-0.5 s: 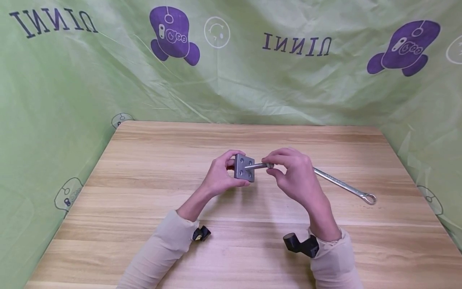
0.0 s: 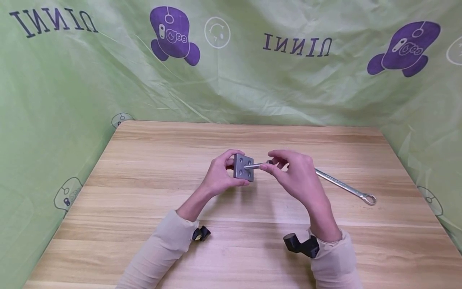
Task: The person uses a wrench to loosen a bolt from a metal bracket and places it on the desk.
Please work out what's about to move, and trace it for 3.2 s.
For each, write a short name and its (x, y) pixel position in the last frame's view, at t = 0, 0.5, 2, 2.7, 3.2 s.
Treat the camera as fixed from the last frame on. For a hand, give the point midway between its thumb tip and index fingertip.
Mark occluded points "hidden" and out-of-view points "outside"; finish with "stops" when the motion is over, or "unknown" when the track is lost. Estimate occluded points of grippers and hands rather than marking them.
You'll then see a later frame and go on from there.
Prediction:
gray square metal bracket with holes: (243, 168) (243, 167) (236, 161) (231, 160) (229, 161)
left hand: (247, 169) (246, 169) (237, 164) (231, 163) (228, 164)

